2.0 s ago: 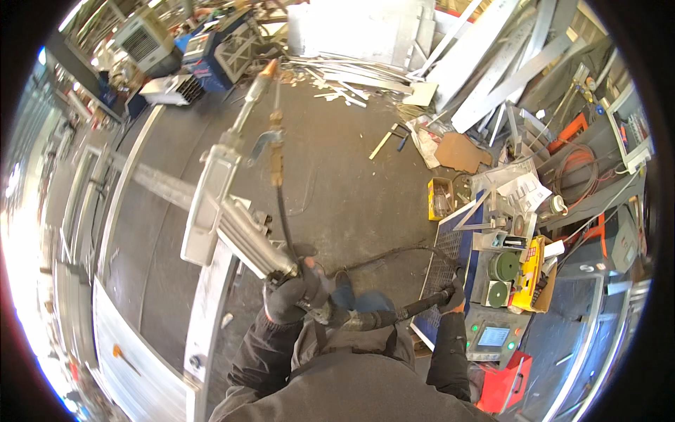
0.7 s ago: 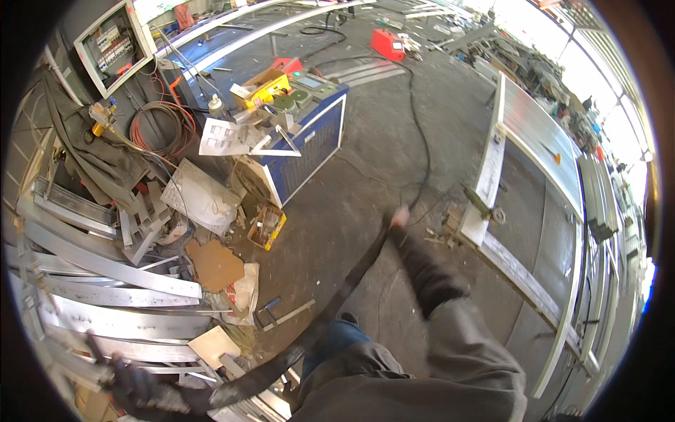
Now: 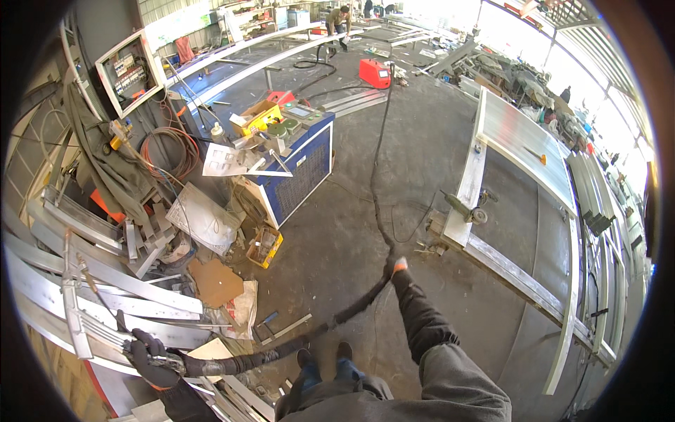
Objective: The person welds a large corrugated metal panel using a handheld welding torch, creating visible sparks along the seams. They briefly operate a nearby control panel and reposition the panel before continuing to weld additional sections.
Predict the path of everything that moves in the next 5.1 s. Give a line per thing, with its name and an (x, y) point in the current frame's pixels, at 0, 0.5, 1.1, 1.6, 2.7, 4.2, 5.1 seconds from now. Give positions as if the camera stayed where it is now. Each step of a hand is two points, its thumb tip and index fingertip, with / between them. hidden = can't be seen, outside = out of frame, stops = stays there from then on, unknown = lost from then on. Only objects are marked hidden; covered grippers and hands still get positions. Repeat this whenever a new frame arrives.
silver handheld welding torch: (82, 314) (93, 303) (66, 299) (139, 273) (535, 102) (452, 105) (375, 16)
thick black torch cable: (384, 276) (396, 283) (367, 273) (322, 262) (370, 207) (418, 120) (407, 111)
left hand: (137, 339)/(122, 319) (148, 335)/(128, 309) (114, 319)/(112, 297) (193, 311)/(187, 290) (410, 257)/(416, 244) (403, 117)/(405, 120) (391, 84)/(389, 90)
right hand: (387, 252)/(387, 252) (390, 295)/(391, 298) (332, 306)/(344, 297) (269, 361)/(268, 321) (525, 145)/(511, 137) (442, 102)/(445, 109) (378, 18)/(373, 16)

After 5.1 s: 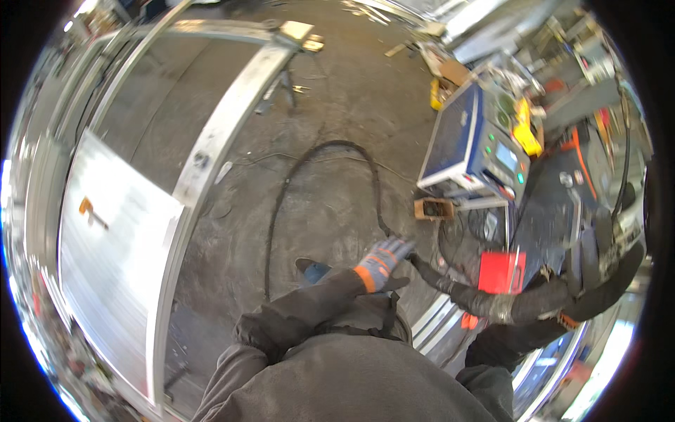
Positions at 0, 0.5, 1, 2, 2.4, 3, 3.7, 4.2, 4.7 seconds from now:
silver handheld welding torch: (631, 211) (545, 286) (471, 236) (445, 238) (455, 235) (452, 237) (455, 235) (450, 238) (537, 213)
thick black torch cable: (369, 164) (408, 197) (410, 168) (393, 156) (396, 153) (388, 155) (386, 155) (390, 154) (371, 153)
left hand: (405, 283)/(411, 247) (428, 325)/(438, 306) (451, 285)/(449, 265) (438, 259)/(432, 252) (447, 272)/(445, 264) (436, 270)/(435, 265) (436, 272)/(435, 268) (443, 265)/(441, 257) (441, 277)/(441, 276)
right hand: (620, 265)/(628, 230) (520, 306)/(514, 302) (453, 250)/(451, 253) (432, 239)/(431, 237) (443, 241)/(442, 246) (436, 244)/(435, 246) (440, 241)/(438, 245) (435, 246)/(434, 244) (516, 228)/(512, 221)

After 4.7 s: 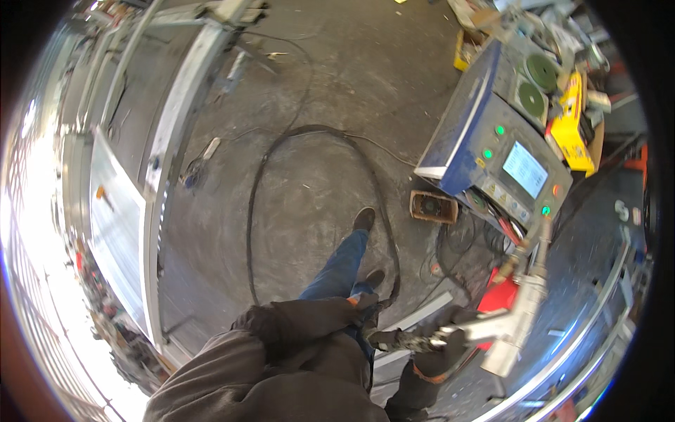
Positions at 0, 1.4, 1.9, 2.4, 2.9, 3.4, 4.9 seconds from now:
silver handheld welding torch: (515, 322) (507, 392) (588, 330) (484, 315) (470, 300) (440, 284) (369, 273)
thick black torch cable: (337, 133) (274, 266) (300, 230) (362, 156) (375, 147) (375, 147) (255, 252)
left hand: (383, 312)/(388, 309) (315, 317)/(319, 314) (430, 342)/(429, 341) (416, 312)/(417, 312) (452, 212)/(462, 221) (412, 230)/(420, 239) (381, 353)/(385, 324)
right hand: (454, 332)/(460, 314) (478, 391)/(474, 376) (564, 341)/(559, 329) (448, 343)/(452, 338) (439, 338)/(443, 326) (408, 297)/(406, 298) (368, 320)/(366, 314)

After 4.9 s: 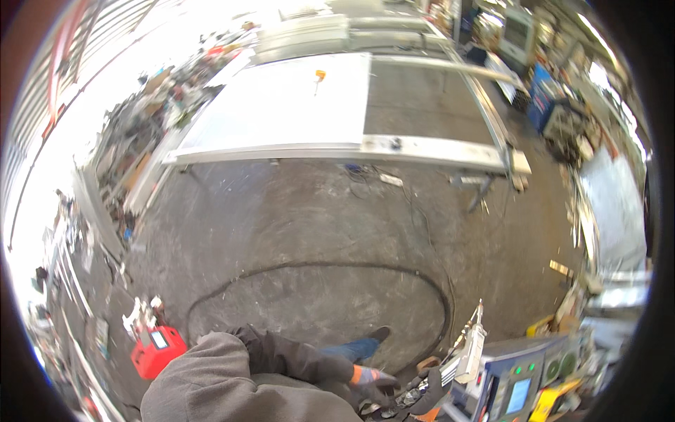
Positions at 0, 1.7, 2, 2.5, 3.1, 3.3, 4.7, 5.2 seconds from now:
silver handheld welding torch: (469, 351) (197, 48) (193, 57) (177, 56) (222, 33) (250, 53) (265, 102) (262, 97)
thick black torch cable: (380, 267) (245, 135) (238, 135) (188, 107) (226, 69) (249, 87) (214, 111) (220, 109)
left hand: (385, 402)/(399, 390) (180, 276)/(184, 278) (120, 240)/(122, 243) (144, 195)/(144, 198) (191, 106)/(192, 107) (207, 91)/(208, 92) (235, 46)/(239, 47) (289, 35)/(294, 32)
right hand: (431, 374)/(425, 371) (195, 44)/(197, 45) (190, 54)/(192, 52) (176, 64)/(178, 65) (216, 44)/(221, 43) (242, 61)/(248, 59) (252, 105)/(255, 106) (249, 99)/(252, 101)

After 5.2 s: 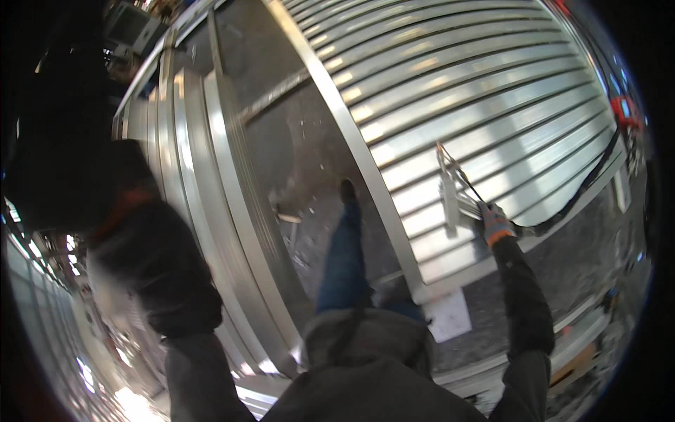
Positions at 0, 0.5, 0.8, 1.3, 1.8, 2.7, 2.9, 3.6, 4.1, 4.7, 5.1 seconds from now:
silver handheld welding torch: (454, 200) (455, 223) (453, 232) (458, 239) (465, 190) (212, 26) (277, 16) (322, 63) (289, 42) (295, 41) (290, 40)
thick black torch cable: (580, 192) (572, 199) (571, 205) (581, 201) (598, 145) outside outside outside outside outside outside
left hand: (253, 92)/(243, 67) (334, 58)/(332, 45) (332, 62)/(332, 49) (338, 65)/(335, 51) (345, 66)/(340, 50) (323, 74)/(330, 67) (292, 75)/(295, 68) (281, 96)/(282, 96) (269, 18)/(269, 14) (305, 6)/outside (307, 2)/(316, 1)
right hand: (482, 220)/(483, 206) (480, 239)/(481, 229) (476, 242)/(478, 238) (481, 247)/(483, 244) (505, 212)/(504, 208) (224, 24)/(234, 20) (264, 22)/(272, 29) (317, 83)/(315, 86) (281, 51)/(290, 51) (284, 50)/(302, 48) (281, 46)/(294, 49)

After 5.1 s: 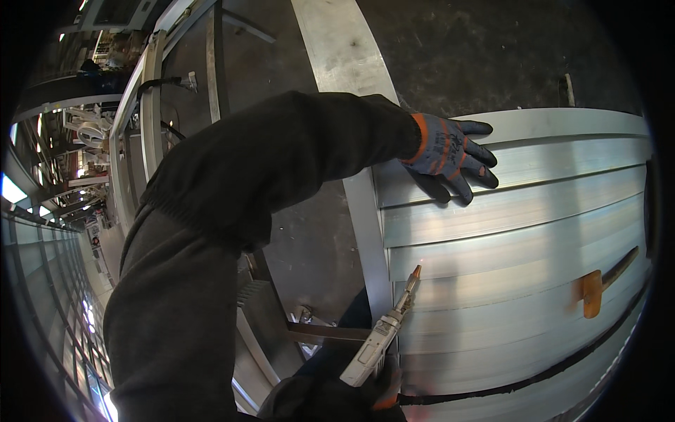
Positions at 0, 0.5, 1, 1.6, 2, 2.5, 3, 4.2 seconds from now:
silver handheld welding torch: (372, 348) (358, 322) (358, 312) (356, 320) (406, 396) (441, 412) outside outside
thick black torch cable: (559, 366) (559, 366) (564, 369) (566, 380) (544, 397) outside outside outside
left hand: (447, 203)/(465, 203) (453, 195)/(464, 201) (455, 190)/(470, 201) (435, 169)/(446, 174) (428, 242)/(440, 220) (378, 308)/(370, 288) (452, 372)/(470, 367) unknown
right hand: (355, 366)/(374, 349) (343, 351)/(364, 340) (344, 344)/(364, 332) (350, 327)/(361, 311) (387, 386)/(406, 376) (429, 398)/(443, 397) (387, 397)/(382, 398) (420, 371)/(417, 364)

